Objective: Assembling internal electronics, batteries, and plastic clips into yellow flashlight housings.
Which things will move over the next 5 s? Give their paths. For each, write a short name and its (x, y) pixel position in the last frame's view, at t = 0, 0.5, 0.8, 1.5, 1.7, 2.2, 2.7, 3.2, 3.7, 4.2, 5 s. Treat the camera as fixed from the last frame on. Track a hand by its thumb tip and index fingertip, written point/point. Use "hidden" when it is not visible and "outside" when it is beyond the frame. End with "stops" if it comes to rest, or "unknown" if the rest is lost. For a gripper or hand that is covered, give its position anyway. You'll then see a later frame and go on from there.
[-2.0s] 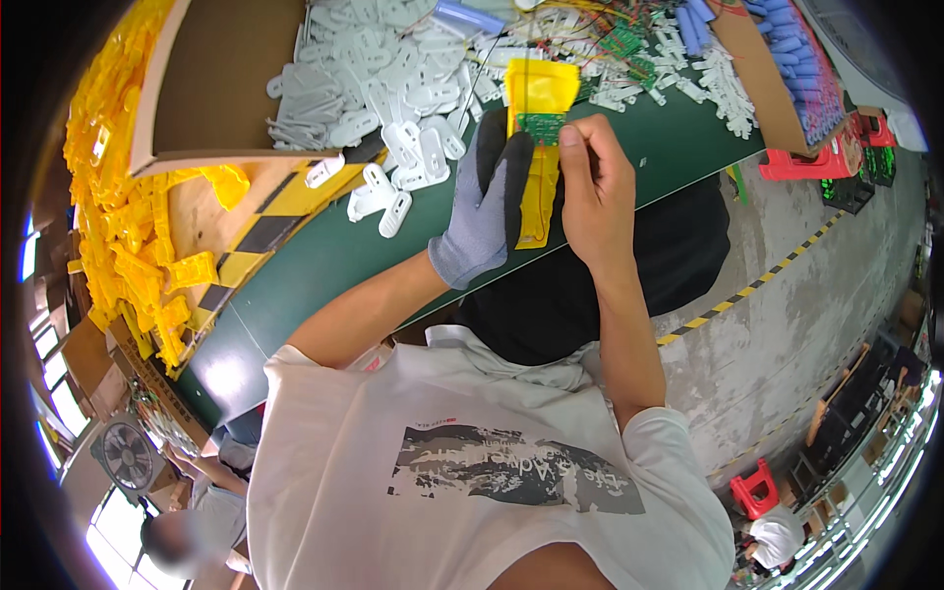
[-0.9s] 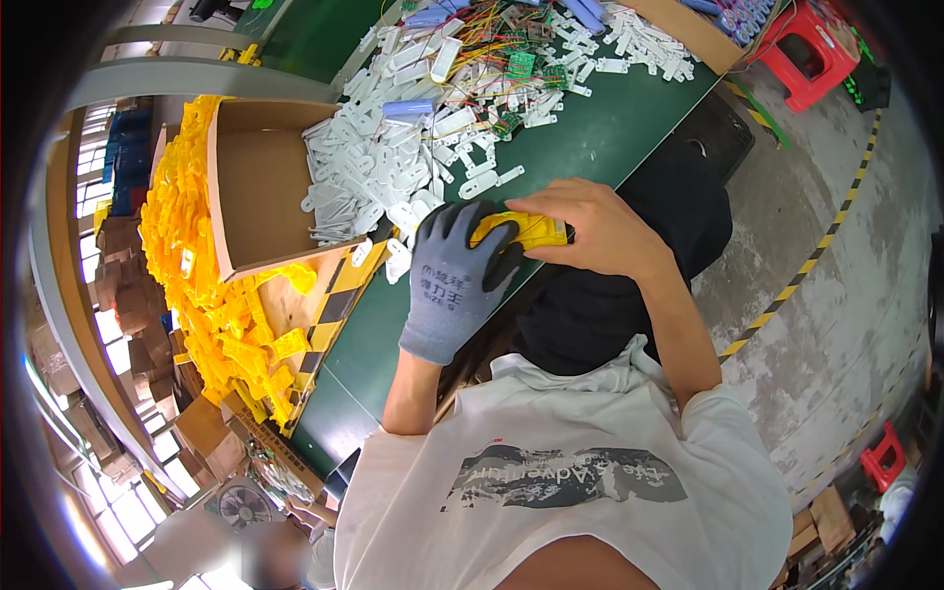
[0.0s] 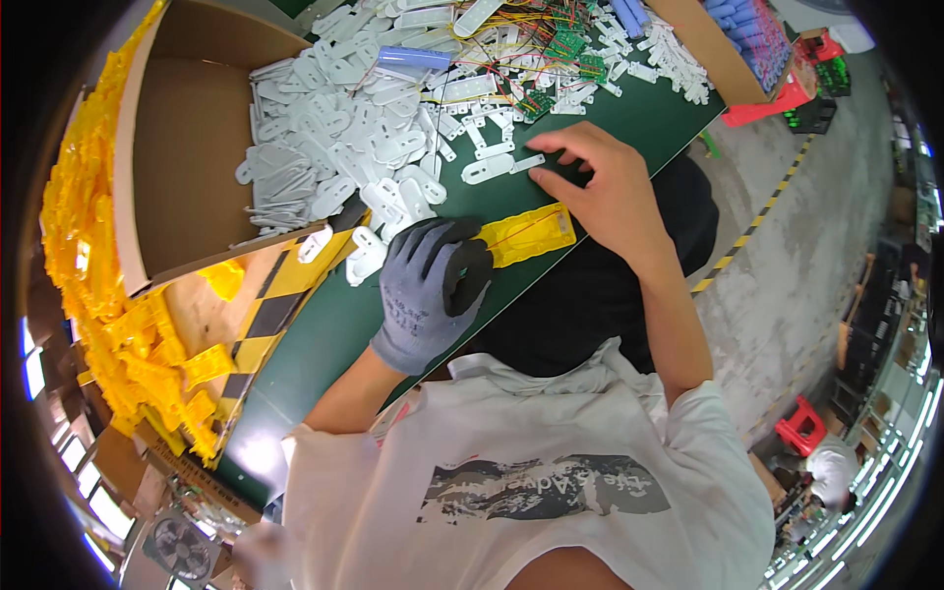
yellow flashlight housing: (504, 240) (493, 250) (498, 251) (496, 253) (495, 252) (497, 254) (495, 250) (500, 247) (491, 248) (482, 254) (456, 257)
small white plastic clip: (527, 162) (569, 210) (566, 243) (551, 234) (549, 232) (537, 232) (540, 230) (536, 220) hidden hidden hidden
blue battery with wires: hidden hidden hidden hidden hidden hidden (630, 6) (573, 222) (525, 252) (501, 264) (507, 292)
left hand: (475, 264)/(475, 252) (469, 281)/(464, 261) (479, 284)/(471, 260) (480, 285)/(471, 261) (477, 284)/(468, 263) (474, 288)/(466, 267) (475, 282)/(468, 261) (481, 277)/(471, 254) (482, 287)/(473, 257) (470, 293)/(461, 259) (492, 312)/(421, 222)
right hand: (542, 171)/(546, 150) (591, 218)/(588, 202) (581, 249)/(586, 228) (561, 237)/(554, 210) (560, 225)/(552, 183) (622, 61)/(621, 47) (623, 29)/(631, 10) (568, 228)/(595, 134) (517, 273)/(514, 238) (505, 276)/(497, 254) (499, 313)/(520, 263)

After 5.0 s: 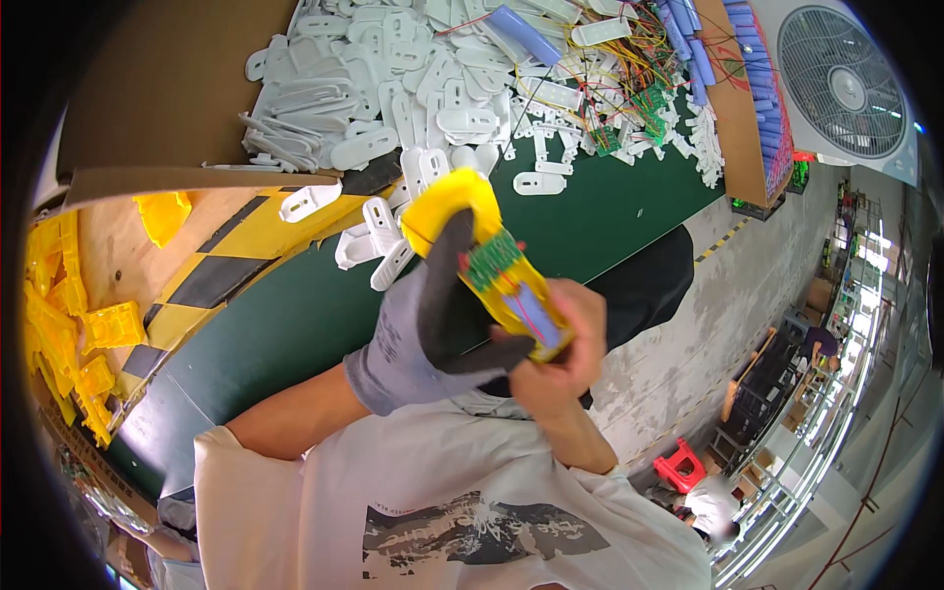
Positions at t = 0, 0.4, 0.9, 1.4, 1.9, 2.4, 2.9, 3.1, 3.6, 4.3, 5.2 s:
yellow flashlight housing: (484, 263) (458, 260) (484, 263) (475, 253) (463, 267) (476, 269) (481, 271) (484, 274) (484, 255) (468, 227) outside
blue battery with wires: (534, 316) (474, 332) (487, 323) (488, 315) (457, 344) (463, 346) (462, 353) hidden hidden hidden outside
white oval switch cover: (538, 183) (538, 183) (538, 183) (538, 183) (543, 185) (520, 274) (507, 293) (510, 288) (502, 259) (491, 261) hidden
left hand: (515, 334)/(473, 214) (466, 292)/(419, 178) (503, 309)/(460, 183) (490, 295)/(446, 179) (475, 276)/(465, 198) (469, 267)/(475, 204) (479, 266)/(485, 204) (480, 271)/(493, 208) (475, 275)/(488, 224) (462, 280)/(469, 241) unknown
right hand: (498, 331)/(551, 288) (532, 324)/(533, 243) (607, 94)/(608, 75) (572, 178)/(577, 155) (554, 191)/(560, 174) (511, 249)/(510, 234) (522, 274)/(531, 255) (519, 267)/(536, 255) (493, 287)/(513, 229) (489, 285)/(496, 238) (537, 229)/(538, 208)

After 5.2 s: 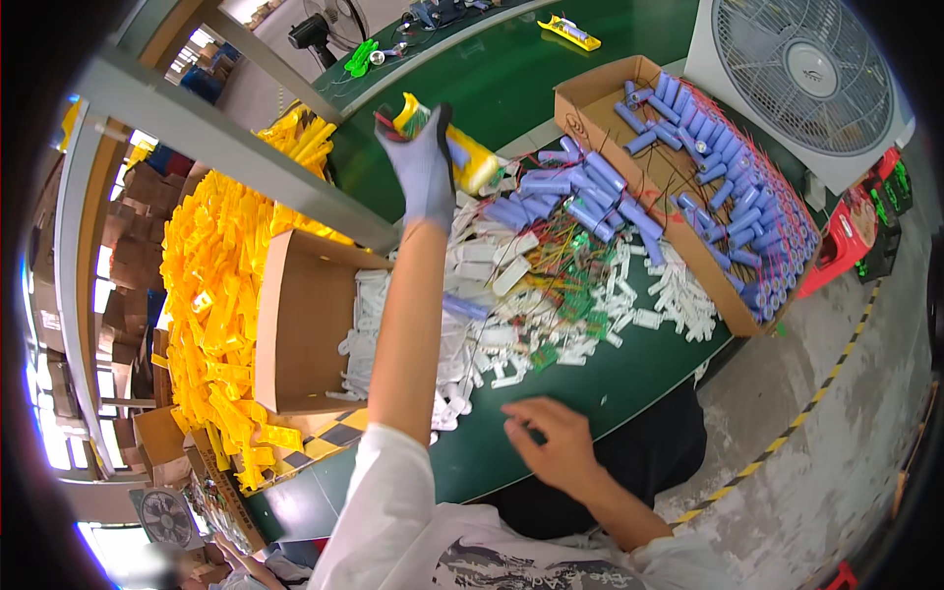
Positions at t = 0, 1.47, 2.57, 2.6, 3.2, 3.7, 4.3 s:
yellow flashlight housing: (450, 147) (434, 107) stops
blue battery with wires: (459, 155) (440, 109) stops
bunch of yellow flashlight housings: hidden (220, 339) (200, 437) (208, 443) (463, 282) (458, 300) (458, 300)
left hand: (447, 113)/(398, 107) (237, 360)/(229, 336) (243, 447)/(170, 443) (245, 466)/(157, 459) (475, 328)/(414, 276) (343, 197)/(308, 175) (321, 235)/(300, 206)
right hand: (511, 426)/(511, 412) (523, 432)/(521, 427) (523, 429)/(521, 425) (520, 429)/(517, 426) (527, 434)/(525, 430) (540, 424)/(538, 420) (537, 419)/(534, 416)

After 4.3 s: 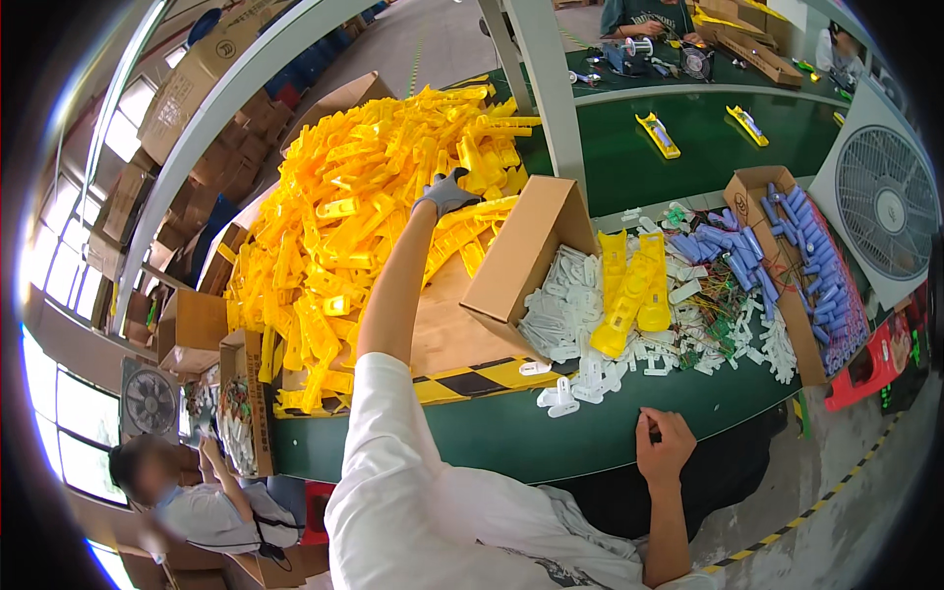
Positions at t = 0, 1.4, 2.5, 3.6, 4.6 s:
yellow flashlight housing: hidden (559, 143) (652, 221) (657, 258) (657, 258)
yellow flashlight housing: hidden (543, 145) (543, 145) (577, 164) (595, 263)
left hand: (482, 204)/(463, 171) (643, 144)/(638, 124) (672, 249)/(677, 217) (568, 166)/(549, 152) (531, 132)/(523, 111)
right hand: (646, 416)/(646, 412) (620, 433)/(623, 431) (619, 437)/(621, 433) (618, 438)/(623, 436) (600, 450)/(603, 437)

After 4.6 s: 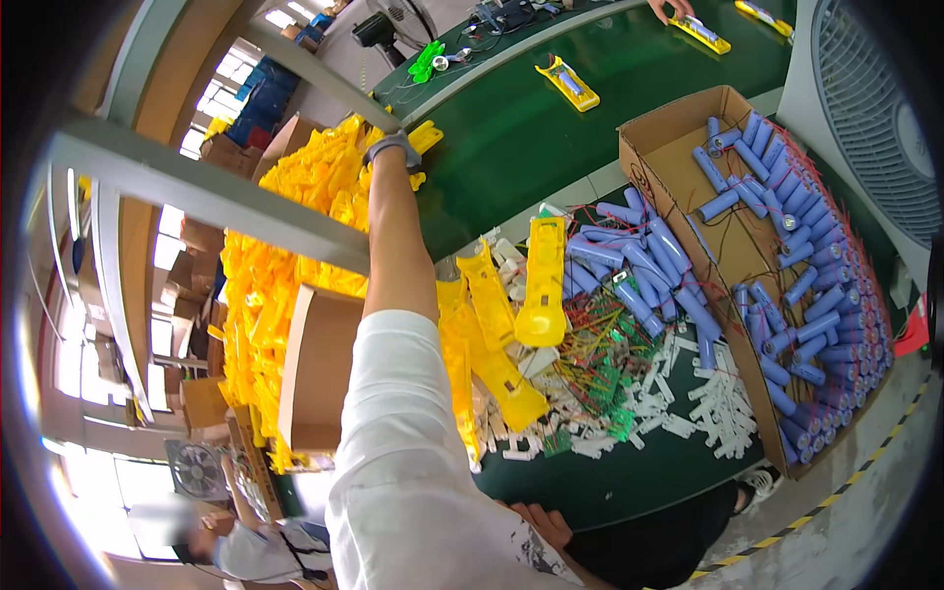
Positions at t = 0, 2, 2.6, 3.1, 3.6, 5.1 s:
bunch of yellow flashlight housings: (415, 145) (464, 319) (500, 353) stops
yellow flashlight housing: hidden (381, 266) (588, 541) (611, 556) (561, 507) (465, 436)
green circuit board with wired white LED strip: hidden hidden (624, 343) (775, 296) (621, 501) (533, 568)
left hand: (414, 144)/(405, 121) (469, 411)/(449, 343) (560, 588)/(580, 567) outside/(594, 572) (556, 565)/(568, 533) (511, 478)/(501, 444)
right hand: (505, 510)/(504, 498) (673, 446)/(679, 429) (606, 358)/(638, 333) (757, 304)/(781, 293) (618, 500)/(624, 488) (519, 561)/(525, 556)

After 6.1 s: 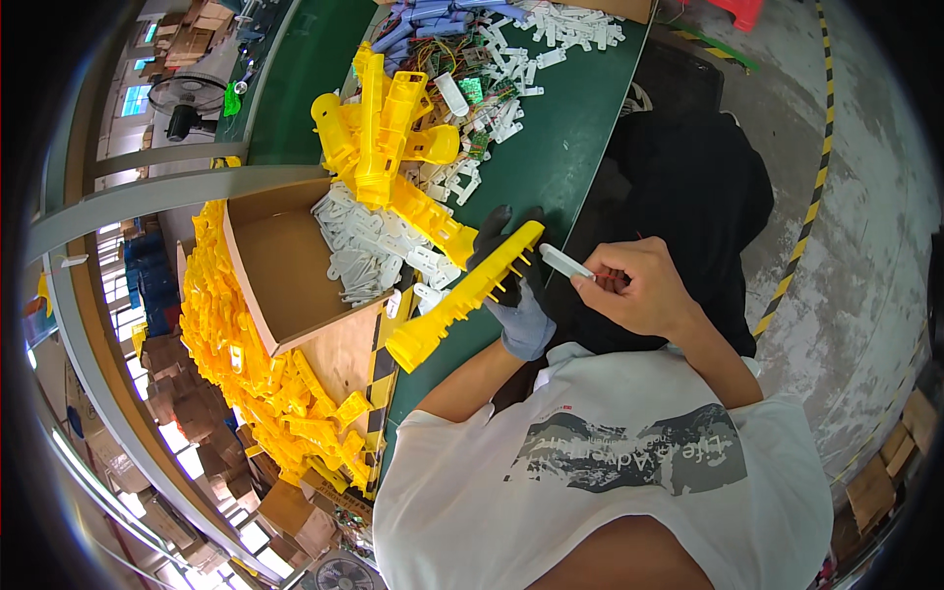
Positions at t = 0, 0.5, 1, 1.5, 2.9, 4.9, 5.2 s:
yellow flashlight housing: (465, 295) (533, 231) (536, 223) (467, 243) (525, 231) (560, 252) (559, 253)
green circuit board with wired white LED strip: (597, 277) (626, 245) (625, 246) (610, 294) (650, 297) (561, 259) (563, 255)
left hand: (534, 247)/(509, 227) (593, 264)/(595, 238) (572, 245)/(559, 201) (490, 245)/(468, 233) (551, 282)/(506, 223) (530, 254)/(573, 227) (536, 258)/(567, 236)
right hand: (582, 279)/(595, 281) (593, 258)/(606, 217) (606, 237)/(598, 219) (584, 306)/(584, 292) (659, 298)/(647, 289) (572, 267)/(569, 245) (571, 262)/(572, 244)

